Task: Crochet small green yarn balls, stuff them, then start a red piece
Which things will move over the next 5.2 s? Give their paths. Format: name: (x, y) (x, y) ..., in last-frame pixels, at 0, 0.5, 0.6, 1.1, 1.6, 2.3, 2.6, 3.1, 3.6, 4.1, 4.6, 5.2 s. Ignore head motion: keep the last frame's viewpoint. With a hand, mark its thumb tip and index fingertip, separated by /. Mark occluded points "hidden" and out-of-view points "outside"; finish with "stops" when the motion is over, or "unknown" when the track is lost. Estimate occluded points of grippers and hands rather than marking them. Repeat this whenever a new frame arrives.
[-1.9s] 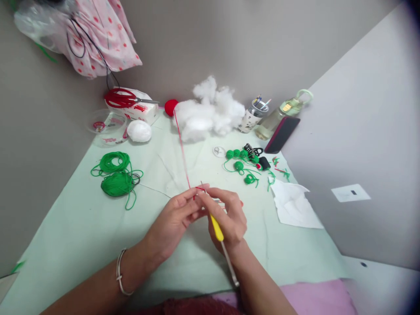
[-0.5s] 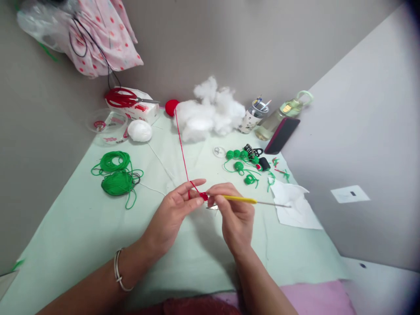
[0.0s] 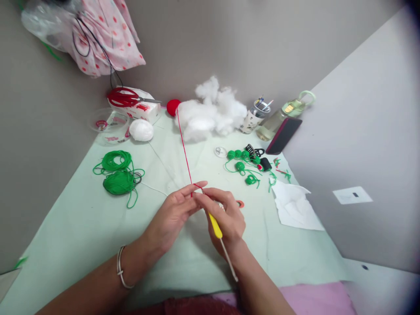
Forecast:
yellow-handled crochet hook: (215, 226) (244, 188) (239, 194) (236, 213) (232, 199) (234, 202) (235, 208) (234, 205) (223, 232) (244, 199) (247, 195) (212, 238)
right hand: (206, 203)/(197, 195) (225, 188)/(217, 190) (219, 190)/(211, 190) (215, 199)/(207, 194) (209, 195)/(204, 194) (208, 194)/(211, 194) (209, 195)/(212, 196) (208, 196)/(209, 195) (211, 202)/(199, 195) (220, 197)/(210, 200) (224, 194)/(214, 198) (208, 208)/(192, 204)

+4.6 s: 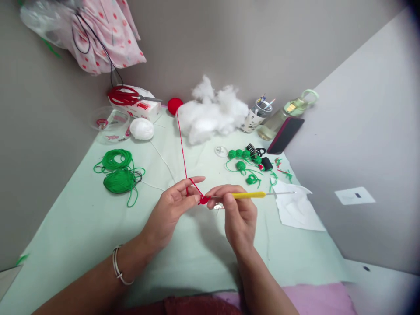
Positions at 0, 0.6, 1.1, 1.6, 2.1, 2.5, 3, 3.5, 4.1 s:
yellow-handled crochet hook: (248, 195) (213, 237) (240, 201) (246, 200) (239, 209) (240, 219) (242, 200) (248, 192) (247, 189)
small red crochet piece: (203, 199) (204, 200) (207, 199) (212, 198) (207, 201) stops
left hand: (202, 192)/(205, 178) (205, 193)/(207, 181) (207, 196)/(211, 186) (213, 205)/(215, 189) (209, 197)/(208, 181) (204, 196)/(209, 182) (205, 196)/(207, 178) (206, 195)/(206, 176) (207, 195)/(208, 178)
right hand: (225, 193)/(215, 197) (208, 208)/(193, 203) (217, 193)/(208, 194) (222, 194)/(215, 194) (213, 199)/(205, 197) (214, 204)/(206, 197) (218, 193)/(210, 191) (228, 189)/(219, 191) (229, 189)/(220, 195)

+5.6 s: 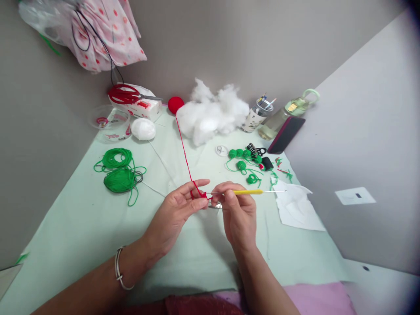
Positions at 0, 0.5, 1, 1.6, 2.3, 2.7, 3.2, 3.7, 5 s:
yellow-handled crochet hook: (247, 192) (247, 191) (245, 194) (240, 216) (257, 222) (247, 197) (241, 227) (246, 204) (248, 210)
small red crochet piece: (203, 196) (203, 196) (202, 195) (206, 200) (227, 222) (214, 201) (205, 200) (206, 199) (204, 196)
left hand: (211, 196)/(210, 181) (209, 196)/(207, 186) (208, 196)/(203, 195) (208, 194)/(211, 182) unknown
right hand: (226, 191)/(218, 193) (227, 188)/(220, 192) (222, 192)/(216, 193) (217, 201)/(208, 195) (226, 207)/(221, 203) (225, 194)/(220, 192) (216, 208)/(204, 199) (224, 195)/(215, 195) (223, 198)/(216, 193)

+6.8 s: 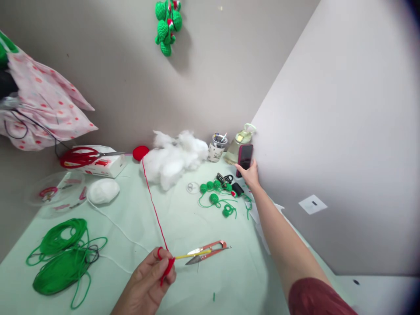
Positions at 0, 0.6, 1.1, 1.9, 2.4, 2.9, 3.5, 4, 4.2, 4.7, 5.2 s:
yellow-handled crochet hook: (195, 255) (195, 257) (194, 256) (194, 257) (188, 258) (187, 284) (197, 276) (200, 258) (200, 261) (203, 283) (203, 286)
small red crochet piece: (169, 266) (169, 267) (167, 267) (168, 266) (160, 268) (157, 286) (166, 276) (164, 272) (168, 270) (167, 281) (162, 271)
left hand: (169, 256)/(168, 257) (169, 256)/(168, 258) (168, 256)/(168, 257) (168, 255)/(168, 257) (162, 259)/(160, 257) (157, 271)/(158, 267) (165, 268)/(168, 237) (163, 263)/(166, 236) (167, 268)/(163, 234) (165, 267)/(173, 240) (159, 259)/(162, 238)

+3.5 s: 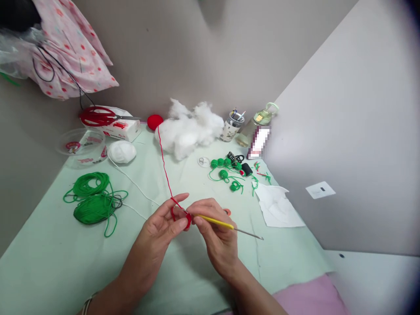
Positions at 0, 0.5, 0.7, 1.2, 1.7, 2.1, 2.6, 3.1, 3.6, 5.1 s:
yellow-handled crochet hook: (217, 222) (219, 211) (219, 213) (223, 227) (222, 230) (192, 252) (219, 223) (224, 222) (203, 256) (228, 222)
small red crochet piece: (187, 221) (184, 219) (188, 218) (187, 225) (182, 218) (176, 213) (188, 222) (181, 214) (186, 215) (184, 220)
left hand: (187, 214)/(187, 195) (185, 211)/(185, 193) (189, 216)/(182, 192) (187, 214)/(191, 198) (181, 209)/(181, 195) (187, 212)/(188, 196) (187, 216)/(188, 197) (183, 210)/(187, 196) (187, 214)/(188, 195) (183, 212)/(184, 195)
right hand: (196, 217)/(186, 211) (201, 211)/(192, 210) (200, 212)/(191, 211) (199, 221)/(187, 218) (199, 224)/(185, 224) (191, 227)/(175, 222) (199, 216)/(189, 217) (201, 216)/(191, 212) (194, 224)/(181, 219) (205, 221)/(193, 220)

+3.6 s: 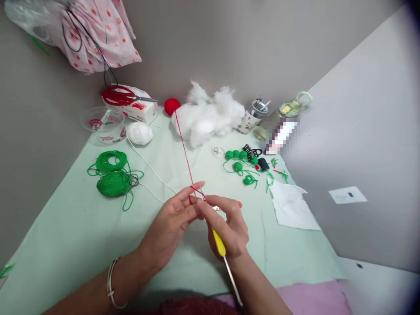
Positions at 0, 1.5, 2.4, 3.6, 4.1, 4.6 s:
yellow-handled crochet hook: (219, 242) (249, 212) (220, 236) (224, 197) (229, 206) (226, 200)
left hand: (205, 199)/(205, 182) (200, 197)/(201, 180) (203, 199)/(204, 183) (197, 195)/(195, 196) (201, 198)/(200, 201) (197, 193)/(194, 194)
right hand: (209, 210)/(199, 203) (223, 208)/(212, 205) (206, 210)/(196, 203) (241, 169)/(244, 156) (265, 132)/(268, 131) (254, 145)/(258, 136)

